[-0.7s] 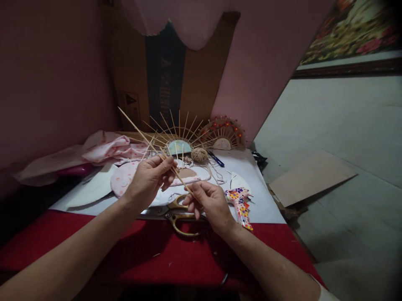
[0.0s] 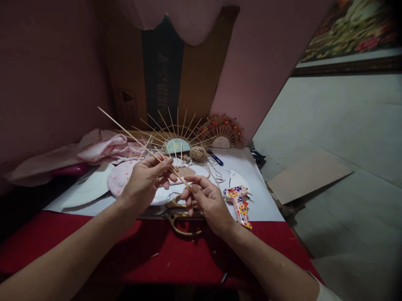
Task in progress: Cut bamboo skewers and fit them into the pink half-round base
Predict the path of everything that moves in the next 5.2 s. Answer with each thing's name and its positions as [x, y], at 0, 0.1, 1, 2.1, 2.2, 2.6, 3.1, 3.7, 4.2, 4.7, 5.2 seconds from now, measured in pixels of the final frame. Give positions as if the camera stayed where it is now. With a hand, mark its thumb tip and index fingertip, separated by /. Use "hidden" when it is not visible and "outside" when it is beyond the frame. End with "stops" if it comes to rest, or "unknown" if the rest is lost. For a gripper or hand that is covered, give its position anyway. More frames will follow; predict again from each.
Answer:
bunch of bamboo skewers: [150, 151] [145, 150] [148, 149] [163, 154] [164, 155] [165, 158] [162, 147] [161, 143] stops
left hand: [177, 161]/[172, 164] [174, 159]/[169, 162] [178, 163]/[171, 165] [180, 164]/[180, 175] [179, 166]/[180, 176] [178, 169]/[181, 176] [181, 166]/[182, 177] [185, 167]/[186, 181] [186, 167]/[186, 183] [183, 167]/[183, 185] [184, 167]/[183, 184]
right hand: [189, 185]/[187, 181] [189, 185]/[186, 184] [185, 193]/[181, 193] [180, 200]/[178, 202] [180, 202]/[178, 204] [185, 198]/[182, 200] [182, 194]/[182, 203] [185, 194]/[184, 204] [187, 195]/[185, 204] [185, 197]/[183, 205] [184, 197]/[180, 205]

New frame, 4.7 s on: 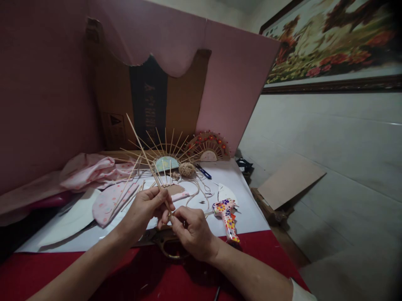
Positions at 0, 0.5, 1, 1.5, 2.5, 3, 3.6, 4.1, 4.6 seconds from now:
gold-handled scissors: [163, 239] [163, 239] [163, 239] [163, 239] [163, 239] [163, 239] [162, 235] [192, 231] [219, 180]
bunch of bamboo skewers: [150, 166] [150, 165] [151, 165] [151, 164] [152, 172] [157, 172] [143, 159] [146, 169] [170, 176]
left hand: [171, 190]/[172, 207] [171, 190]/[171, 206] [173, 190]/[173, 206] [172, 190]/[173, 205] [164, 184]/[172, 190] [168, 185]/[173, 190] [155, 175]/[159, 181] [156, 179]/[159, 183] [174, 187]/[178, 196]
right hand: [174, 219]/[173, 227] [173, 219]/[170, 227] [173, 220]/[172, 226] [174, 220]/[171, 225] [172, 219]/[174, 232] [174, 219]/[178, 233] [183, 237]/[178, 232] [224, 230]/[208, 225] [199, 191]/[204, 180]

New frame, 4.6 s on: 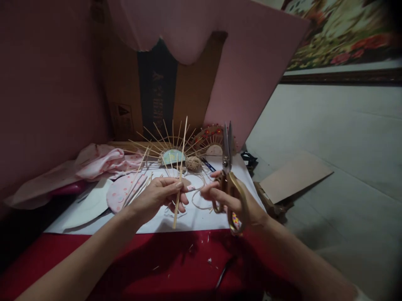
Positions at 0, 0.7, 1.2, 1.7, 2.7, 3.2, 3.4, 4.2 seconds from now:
gold-handled scissors: [229, 180] [228, 175] [220, 176] [223, 185] [202, 205] [199, 209] [195, 208] [182, 201]
bunch of bamboo skewers: [181, 172] [206, 182] [204, 178] [196, 172] [191, 177] [191, 183] [188, 182] [175, 180]
left hand: [185, 183]/[187, 192] [207, 188]/[208, 195] [200, 188]/[202, 195] [191, 182]/[188, 193] [181, 185]/[179, 200] [180, 190]/[175, 206] [177, 190]/[173, 205] [165, 186]/[157, 199]
right hand: [210, 190]/[214, 178] [208, 175]/[216, 167] [200, 180]/[210, 172] [211, 183]/[211, 178] [194, 213]/[190, 206] [190, 219]/[187, 213] [185, 216]/[185, 212] [174, 205]/[170, 206]

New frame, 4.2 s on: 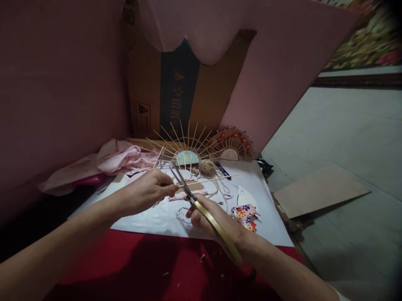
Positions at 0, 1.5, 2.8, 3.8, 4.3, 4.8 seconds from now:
gold-handled scissors: [199, 207] [198, 202] [192, 236] stops
bunch of bamboo skewers: [192, 183] [190, 170] [161, 149] [167, 191] [181, 192] [177, 192]
left hand: [181, 188]/[172, 201] [175, 176]/[160, 185] [163, 151]/[165, 157] [173, 177]/[175, 176] [185, 185]/[189, 182] [178, 180]/[179, 180]
right hand: [192, 212]/[185, 210] [179, 207]/[182, 201] [202, 242]/[193, 227] [189, 176]/[192, 185] [183, 200]/[187, 210] [180, 210]/[182, 206]

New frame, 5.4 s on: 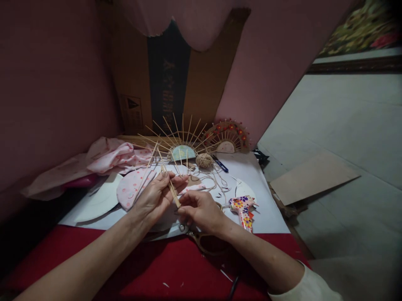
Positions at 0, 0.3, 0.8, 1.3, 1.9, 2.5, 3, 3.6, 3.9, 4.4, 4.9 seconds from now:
gold-handled scissors: [192, 232] [192, 232] [192, 232] [192, 232] [192, 232] [192, 232] [190, 229] [200, 217] [232, 204] [210, 199] [203, 197]
bunch of bamboo skewers: [172, 188] [173, 188] [173, 182] [174, 179] [174, 182] [155, 165] [170, 168] [164, 160] [167, 162] [180, 174] [180, 179]
left hand: [171, 176]/[173, 176] [172, 177]/[173, 177] [180, 178]/[177, 181] [181, 177]/[183, 185] [182, 177]/[182, 186] [163, 165]/[163, 170] [177, 173]/[173, 183] [169, 169]/[166, 179] [170, 170]/[169, 182] [180, 179]/[176, 194] [180, 183]/[176, 198]
right hand: [179, 210]/[179, 207] [181, 207]/[180, 209] [174, 206]/[180, 220] [173, 209]/[180, 219] [177, 215]/[178, 225] [173, 216]/[175, 228] [212, 224]/[204, 217] [219, 229]/[205, 207] [232, 220]/[227, 203] [212, 217]/[205, 204] [203, 210]/[199, 201]

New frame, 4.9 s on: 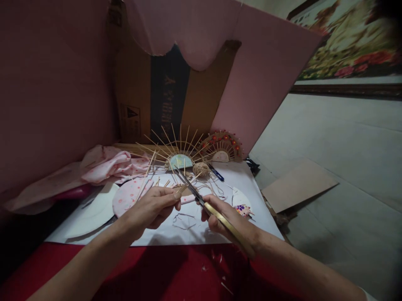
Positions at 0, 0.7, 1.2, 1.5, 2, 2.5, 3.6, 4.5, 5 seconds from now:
gold-handled scissors: [207, 207] [203, 209] [200, 211] [200, 213] [196, 212] [197, 218] [195, 215] [183, 238] [189, 239]
bunch of bamboo skewers: [182, 189] [181, 191] [179, 192] [180, 190] [170, 184] [165, 183] [168, 186] [165, 181] [183, 196]
left hand: [183, 192]/[179, 208] [183, 194]/[177, 211] [182, 195]/[175, 212] [179, 193]/[174, 210] [171, 186]/[163, 202] [168, 187]/[158, 202] [170, 188]/[160, 204] [166, 182]/[160, 197] [185, 198]/[176, 214]
right hand: [208, 219]/[201, 210] [201, 222]/[195, 212] [190, 229]/[193, 220] [187, 232]/[192, 218] [180, 226]/[185, 218] [178, 229]/[183, 217] [189, 219]/[184, 218] [198, 246]/[193, 239] [193, 195]/[190, 195]

